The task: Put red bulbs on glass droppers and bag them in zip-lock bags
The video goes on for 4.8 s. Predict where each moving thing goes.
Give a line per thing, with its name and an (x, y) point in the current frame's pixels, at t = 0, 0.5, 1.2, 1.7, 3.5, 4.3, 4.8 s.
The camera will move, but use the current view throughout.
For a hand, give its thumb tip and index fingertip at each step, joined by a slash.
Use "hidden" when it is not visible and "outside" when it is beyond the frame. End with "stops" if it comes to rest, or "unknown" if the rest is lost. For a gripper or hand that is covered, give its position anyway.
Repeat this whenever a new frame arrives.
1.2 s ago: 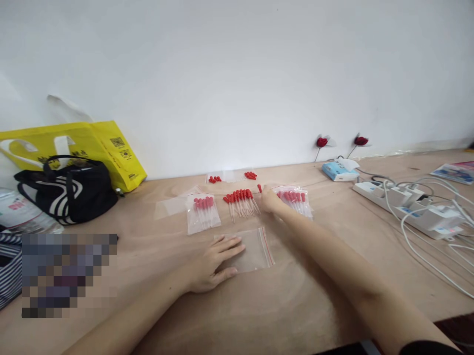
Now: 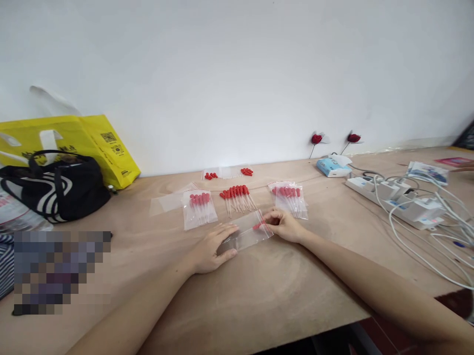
glass dropper with red bulb: (250, 196) (250, 196) (267, 191) (279, 204) (246, 230) stops
glass dropper with red bulb: hidden hidden hidden (247, 196) (249, 196) (272, 209) (252, 229)
right hand: (260, 228)/(260, 225) (265, 205)/(262, 206) (264, 195)/(264, 184) (277, 204)/(283, 191) (247, 196)/(248, 192) (271, 207)/(280, 200) (261, 227)/(259, 226)

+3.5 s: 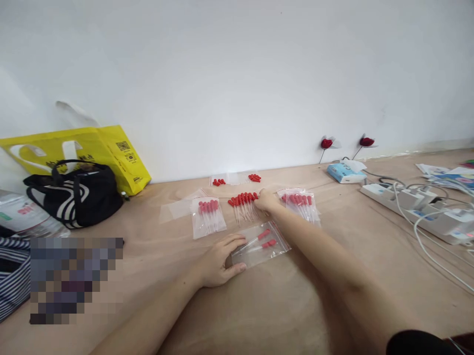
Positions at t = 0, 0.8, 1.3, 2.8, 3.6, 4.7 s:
glass dropper with red bulb: (258, 202) (284, 218) (264, 239) (260, 241) stops
glass dropper with red bulb: hidden (256, 204) (256, 204) hidden (283, 225) (262, 246)
right hand: (256, 203)/(257, 198) (283, 215)/(291, 207) (273, 237)/(270, 235) unknown

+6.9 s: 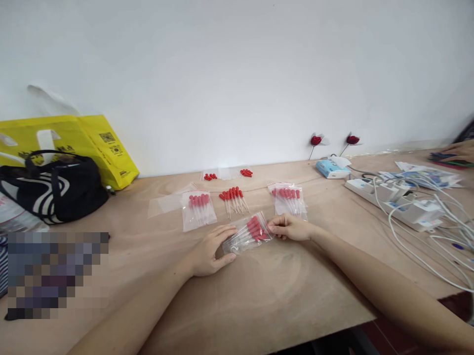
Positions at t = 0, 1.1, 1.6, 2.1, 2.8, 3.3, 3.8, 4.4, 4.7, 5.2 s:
clear zip-lock bag: (246, 234) (270, 200) stops
clear zip-lock bag: (165, 204) (165, 204) (166, 202) (161, 201) (210, 263) (226, 245) (234, 241) stops
glass dropper with red bulb: (244, 199) (244, 199) (244, 199) (246, 195) (273, 216) stops
left hand: (234, 255)/(239, 232) (235, 257)/(240, 236) (169, 202)/(166, 200) (150, 203)/(146, 204) (199, 248)/(196, 232) (240, 257)/(238, 236) (233, 257)/(234, 235) stops
right hand: (267, 230)/(273, 237) (277, 186)/(269, 186) (246, 204)/(244, 202) (242, 202)/(243, 192) (271, 223)/(271, 197) (270, 208)/(274, 202) (269, 208)/(275, 204) (275, 207)/(281, 202) (272, 209)/(277, 203) (272, 209)/(277, 204)

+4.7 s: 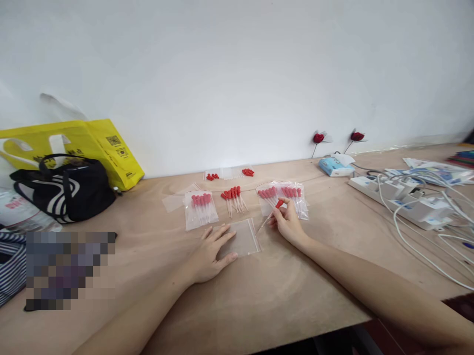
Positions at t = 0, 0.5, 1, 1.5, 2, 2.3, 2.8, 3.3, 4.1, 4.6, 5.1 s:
clear zip-lock bag: (233, 240) (233, 240) (234, 240) (235, 238) (235, 237) (240, 233) stops
glass dropper with red bulb: (272, 213) (271, 214) (273, 212) (272, 213) (252, 230) (260, 222) (248, 233) (248, 235) (242, 234) stops
glass dropper with red bulb: hidden hidden hidden hidden hidden hidden hidden (242, 196) (242, 195) (250, 193) (278, 205)
left hand: (236, 255)/(236, 234) (236, 255)/(237, 234) (236, 254)/(237, 234) (236, 255)/(237, 234) (239, 252)/(240, 232) (239, 244)/(242, 229) (242, 246)/(246, 232) (231, 254)/(237, 237) (229, 253)/(234, 239) stops
right hand: (272, 208)/(277, 202) (272, 208)/(277, 203) (273, 207)/(278, 202) (272, 207)/(278, 203) (258, 229)/(260, 227) (261, 222)/(263, 222) (253, 234)/(251, 232) (257, 232)/(257, 232) (243, 193)/(243, 193) (252, 188)/(251, 179) (279, 203)/(282, 193)

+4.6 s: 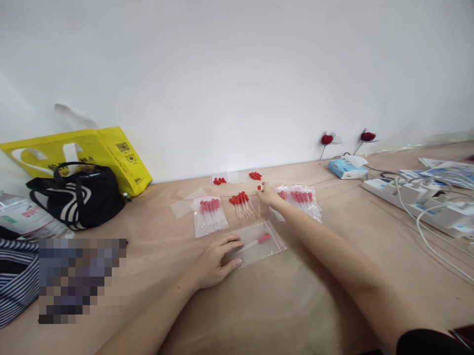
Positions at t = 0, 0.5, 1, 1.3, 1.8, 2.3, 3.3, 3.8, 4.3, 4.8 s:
glass dropper with red bulb: (259, 197) (290, 210) (293, 210) (288, 215) (282, 218) (262, 234) (252, 239) stops
glass dropper with red bulb: hidden hidden hidden hidden hidden hidden (253, 202) (291, 210) (276, 215) (291, 209)
left hand: (240, 261)/(246, 246) (240, 259)/(245, 244) (240, 259)/(246, 245) (240, 259)/(246, 244) (241, 259)/(246, 242) (241, 258)/(243, 236) stops
right hand: (261, 192)/(259, 182) (291, 207)/(293, 197) (295, 207)/(299, 197) (289, 210)/(293, 202) (286, 212)/(288, 207) (267, 231)/(267, 230) (251, 206)/(249, 197) (289, 208)/(294, 196) (277, 212)/(280, 210) (299, 202)/(299, 200)

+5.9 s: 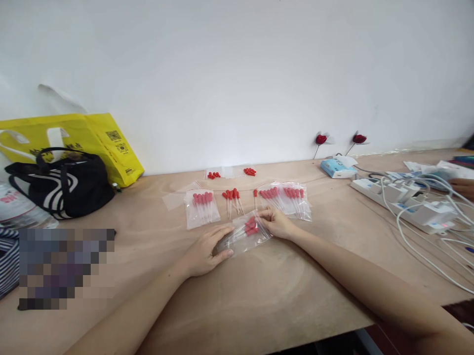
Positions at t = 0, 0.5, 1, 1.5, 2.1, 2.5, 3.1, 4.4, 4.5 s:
glass dropper with red bulb: (255, 199) (255, 199) (267, 201) (281, 204) (274, 205) (252, 223) (241, 229) stops
glass dropper with red bulb: hidden hidden hidden hidden hidden hidden (238, 200) (282, 201) (285, 206)
right hand: (254, 220)/(253, 225) (264, 206)/(261, 205) unknown

